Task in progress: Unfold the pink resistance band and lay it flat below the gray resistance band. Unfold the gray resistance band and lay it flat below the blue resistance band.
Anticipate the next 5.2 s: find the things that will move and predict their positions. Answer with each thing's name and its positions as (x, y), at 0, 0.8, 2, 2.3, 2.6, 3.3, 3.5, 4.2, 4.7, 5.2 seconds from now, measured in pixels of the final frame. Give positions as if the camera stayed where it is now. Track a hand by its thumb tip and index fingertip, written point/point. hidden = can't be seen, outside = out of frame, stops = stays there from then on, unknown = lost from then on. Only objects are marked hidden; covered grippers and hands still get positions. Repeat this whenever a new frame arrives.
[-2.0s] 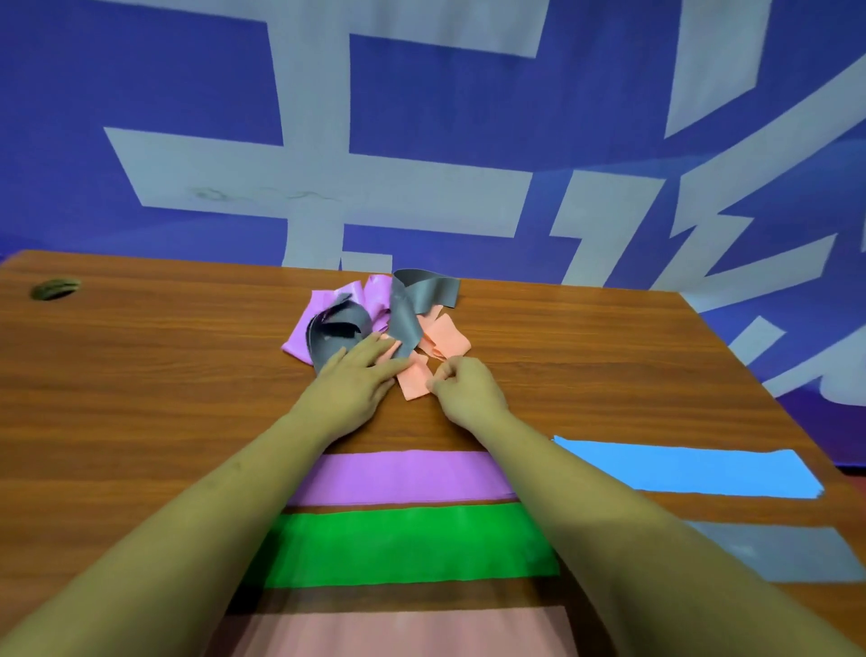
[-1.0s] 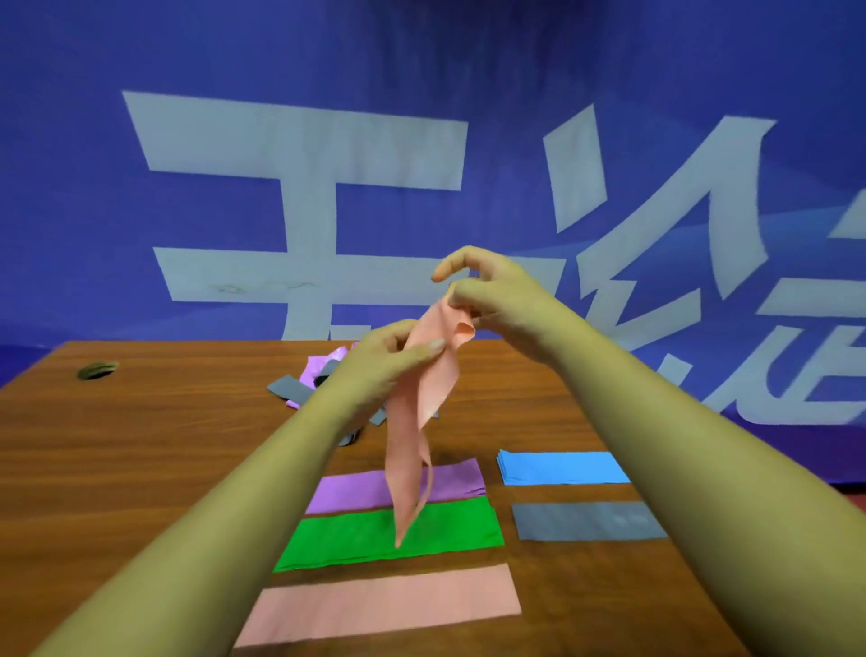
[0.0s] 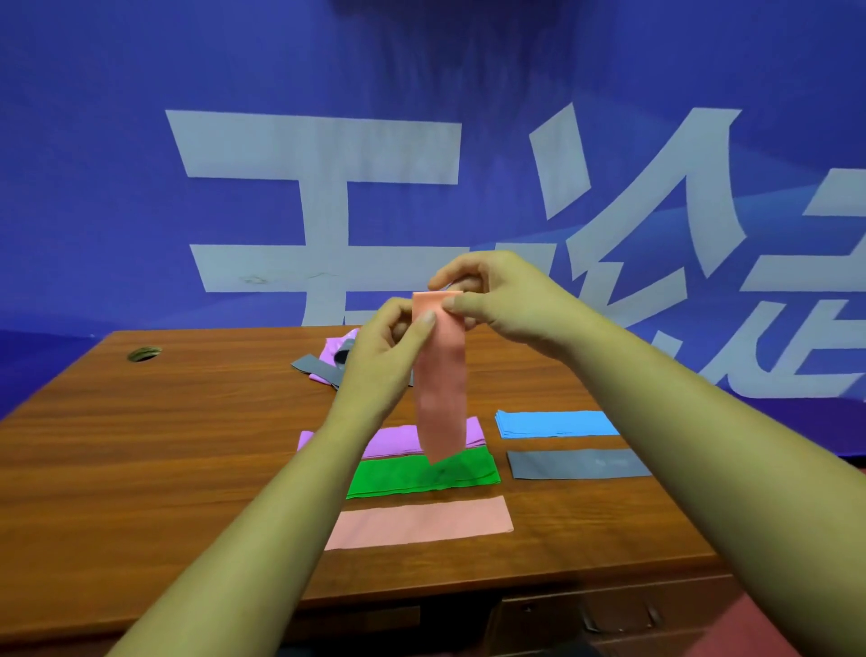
pink resistance band: (440, 379) (470, 364) (620, 502) (617, 503) (612, 497) (606, 505) stops
gray resistance band: (333, 377) (333, 377) (333, 377) (333, 377) (333, 377) (333, 377) (333, 377) (350, 381) (378, 365) (393, 397)
left hand: (431, 313)/(440, 318) (470, 430)/(469, 425) (537, 496)/(540, 476) (531, 495)/(542, 473) (530, 494)/(525, 461) (486, 461)/(486, 452) (401, 423)/(399, 414) (360, 394)/(360, 399) (350, 353)/(351, 359) (406, 347)/(416, 340)
right hand: (448, 300)/(431, 290) (498, 273)/(493, 289) (735, 470)/(736, 491) (716, 479)/(723, 489) (716, 480)/(724, 497) (604, 457)/(602, 452) (511, 415)/(515, 409) (379, 392)/(381, 396) (373, 349)/(370, 350) (411, 337)/(407, 335)

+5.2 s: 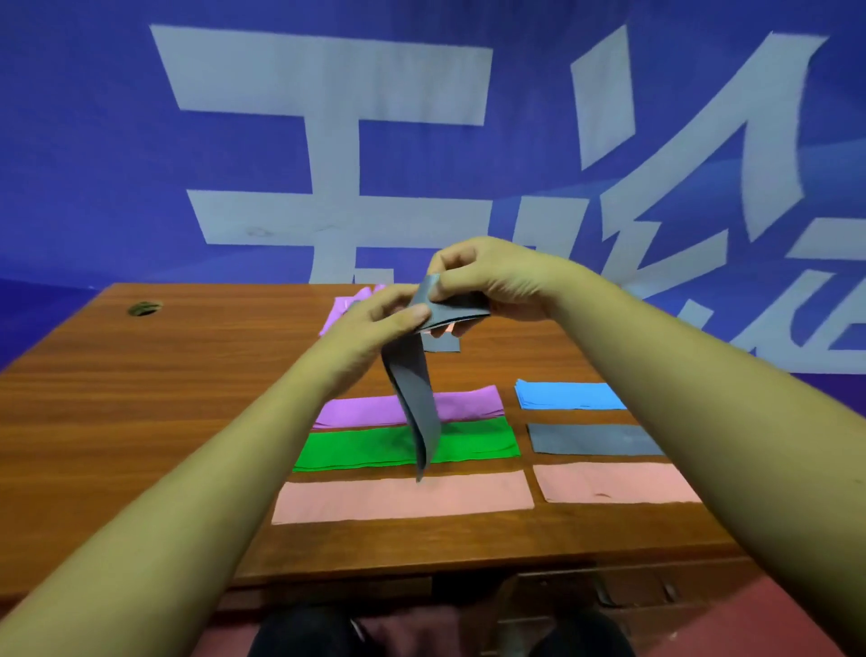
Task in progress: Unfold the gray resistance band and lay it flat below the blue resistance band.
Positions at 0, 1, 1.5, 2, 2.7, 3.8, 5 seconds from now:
gray resistance band: (410, 363) (562, 402) (629, 426) (625, 437) (608, 439) hidden hidden
gray resistance band: (444, 343) (444, 343) (444, 343) (444, 343) (444, 343) (418, 314) (525, 356)
left hand: (429, 309)/(439, 301) (466, 411)/(462, 418) (529, 409)/(526, 407) (539, 431)/(537, 426) (456, 379)/(452, 377) (398, 332)/(399, 326) (493, 395)/(503, 393)
right hand: (433, 298)/(430, 295) (650, 378)/(656, 367) (729, 407)/(727, 411) (719, 428)/(725, 435) (615, 391)/(618, 372) (441, 305)/(436, 299) (564, 272)/(565, 280)

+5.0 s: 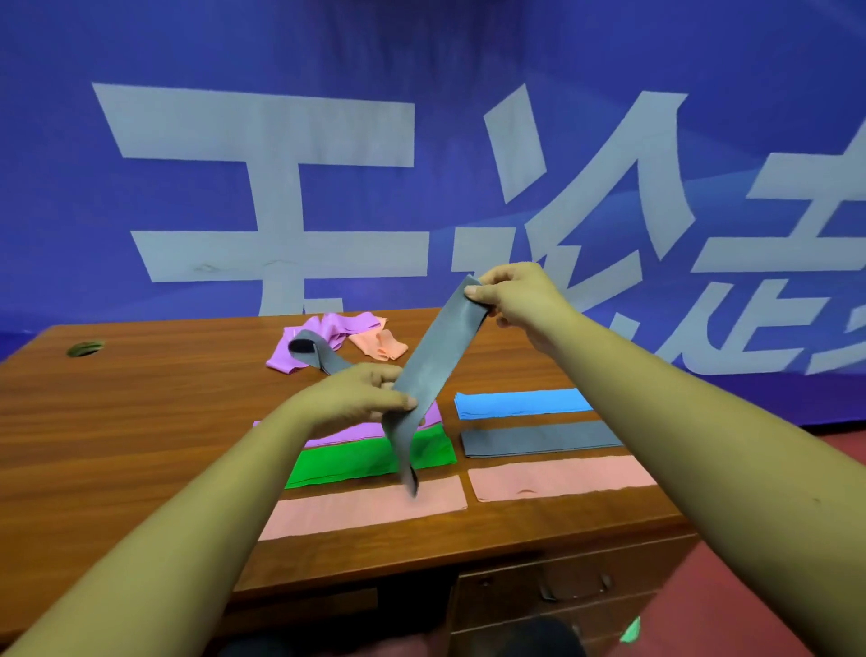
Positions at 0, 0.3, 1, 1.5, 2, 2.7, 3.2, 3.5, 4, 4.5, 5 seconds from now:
gray resistance band: (433, 363) (487, 383) (558, 434) (556, 434) (538, 409) (538, 409) (538, 409) (538, 409) (538, 409) (538, 409) hidden
gray resistance band: (315, 351) (315, 351) (315, 351) (315, 351) (315, 351) (329, 358) (341, 336) (346, 309) (384, 349) (468, 399) (539, 436)
left hand: (416, 402)/(425, 400) (422, 434)/(426, 440) (471, 425)/(469, 416) (477, 435)/(475, 425) (411, 397)/(410, 392) (314, 375)/(321, 364) (316, 325)/(318, 324) (297, 328)/(305, 328) (297, 382)/(303, 373) (374, 397)/(394, 401) (461, 432)/(459, 421)
right hand: (470, 290)/(472, 298) (559, 312)/(570, 322) (632, 406)/(634, 412) (626, 420)/(634, 422) (556, 394)/(559, 384) (357, 377)/(353, 369) (366, 308)/(361, 315) (387, 272)/(378, 275) (463, 291)/(456, 291) (565, 372)/(559, 372) (635, 416)/(629, 421)

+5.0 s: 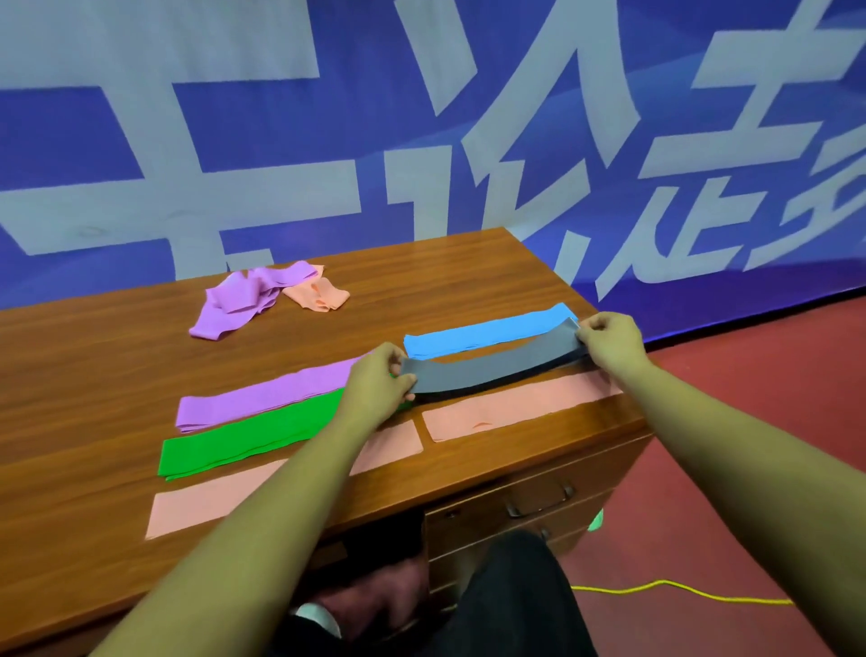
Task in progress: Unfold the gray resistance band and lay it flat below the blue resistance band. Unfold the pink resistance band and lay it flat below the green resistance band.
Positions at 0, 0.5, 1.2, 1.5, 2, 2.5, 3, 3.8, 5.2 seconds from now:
pink resistance band: (315, 293) (315, 293) (315, 293) (315, 293) (319, 292) (310, 259) (317, 262) (343, 250) (317, 273)
left hand: (409, 376)/(406, 365) (425, 372)/(421, 370) (401, 357)/(405, 350) (319, 329)/(319, 320) (311, 301)/(303, 297) (293, 287)/(298, 279) (300, 205)/(311, 210) (279, 161)/(296, 169) (280, 178)/(283, 181)
right hand: (586, 334)/(580, 339) (578, 338)/(577, 338) (540, 332)/(546, 314) (423, 313)/(428, 302) (343, 292)/(355, 290) (328, 247)/(329, 248) (311, 172)/(308, 166) (303, 139)/(308, 140) (285, 177)/(294, 190)

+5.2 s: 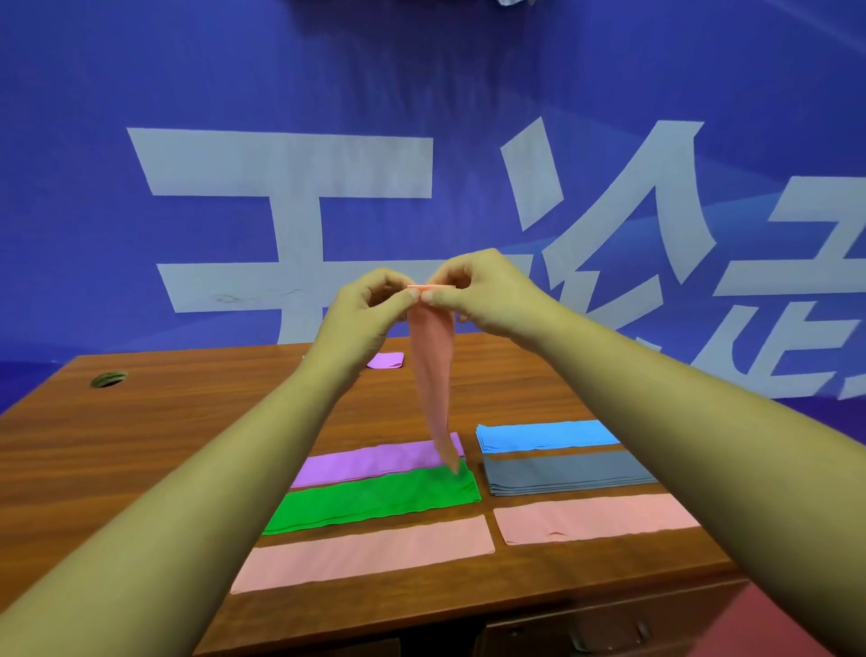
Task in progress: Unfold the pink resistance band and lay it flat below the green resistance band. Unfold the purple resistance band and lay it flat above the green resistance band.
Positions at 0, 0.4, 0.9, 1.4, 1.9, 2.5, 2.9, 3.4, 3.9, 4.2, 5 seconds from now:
pink resistance band: (433, 368) (445, 377) (426, 419) (372, 534) (363, 553) stops
purple resistance band: (320, 371) (320, 371) (320, 371) (320, 371) (320, 371) (320, 371) (320, 371) (319, 372) (318, 354) (323, 345) (378, 347)
left hand: (419, 292)/(422, 294) (446, 413)/(453, 413) (366, 482)/(361, 478) (265, 552)/(263, 552) (252, 563)/(239, 558) (241, 537)/(241, 542) (262, 429)/(262, 434) (298, 389)/(286, 398) (303, 330)/(299, 337) (320, 318)/(317, 312) (330, 343)/(323, 321)
right hand: (423, 291)/(426, 300) (476, 267)/(471, 275) (525, 353)/(520, 356) (488, 496)/(486, 506) (468, 522)/(474, 528) (472, 497)/(475, 496) (390, 421)/(392, 416) (318, 402)/(321, 396) (323, 341)/(323, 343) (329, 282)/(326, 283) (415, 291)/(416, 297)

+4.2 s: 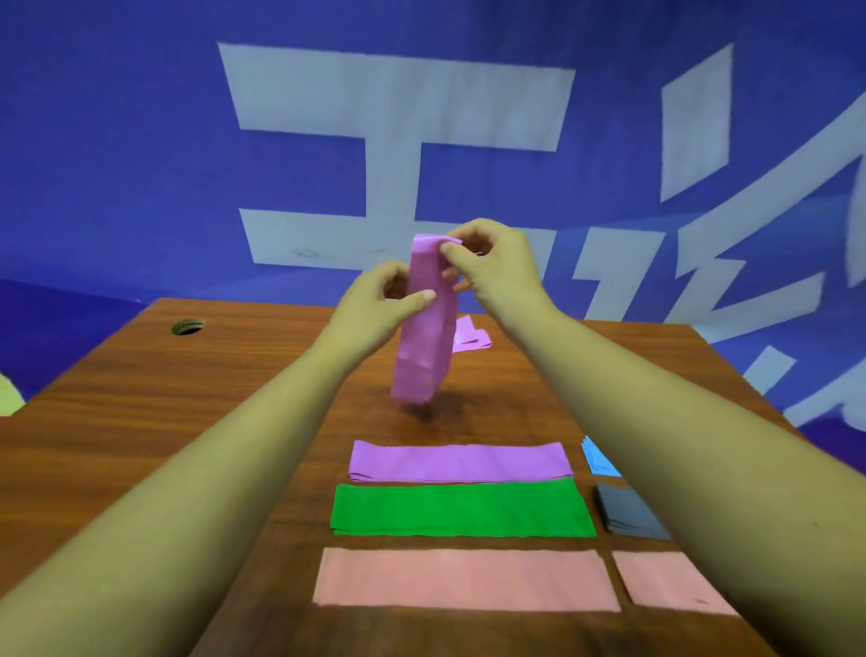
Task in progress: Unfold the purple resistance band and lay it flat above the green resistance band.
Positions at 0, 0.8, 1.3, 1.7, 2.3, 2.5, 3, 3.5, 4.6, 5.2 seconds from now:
purple resistance band: (426, 325) (508, 343) (465, 373) (501, 407) (476, 383) (501, 386) (475, 423) (456, 454) (458, 462) (458, 462)
purple resistance band: (468, 336) (468, 336) (468, 336) (468, 336) (468, 336) (468, 336) (468, 336) (468, 336) (468, 336) (450, 337)
left hand: (430, 294)/(425, 285) (458, 335)/(450, 305) (488, 264)/(490, 252) (489, 277)/(489, 270) (515, 365)/(510, 362) (483, 460)/(476, 461) (376, 443)/(375, 433) (361, 446)/(362, 431) (372, 409)/(375, 410) (417, 332)/(405, 324)
right hand: (448, 251)/(444, 251) (564, 275)/(567, 282) (524, 259)/(524, 266) (520, 261)/(516, 268) (526, 234)/(524, 251) (566, 246)/(562, 264) (586, 375)/(588, 386) (557, 433)/(558, 446) (542, 409)/(547, 407) (487, 331)/(495, 335)

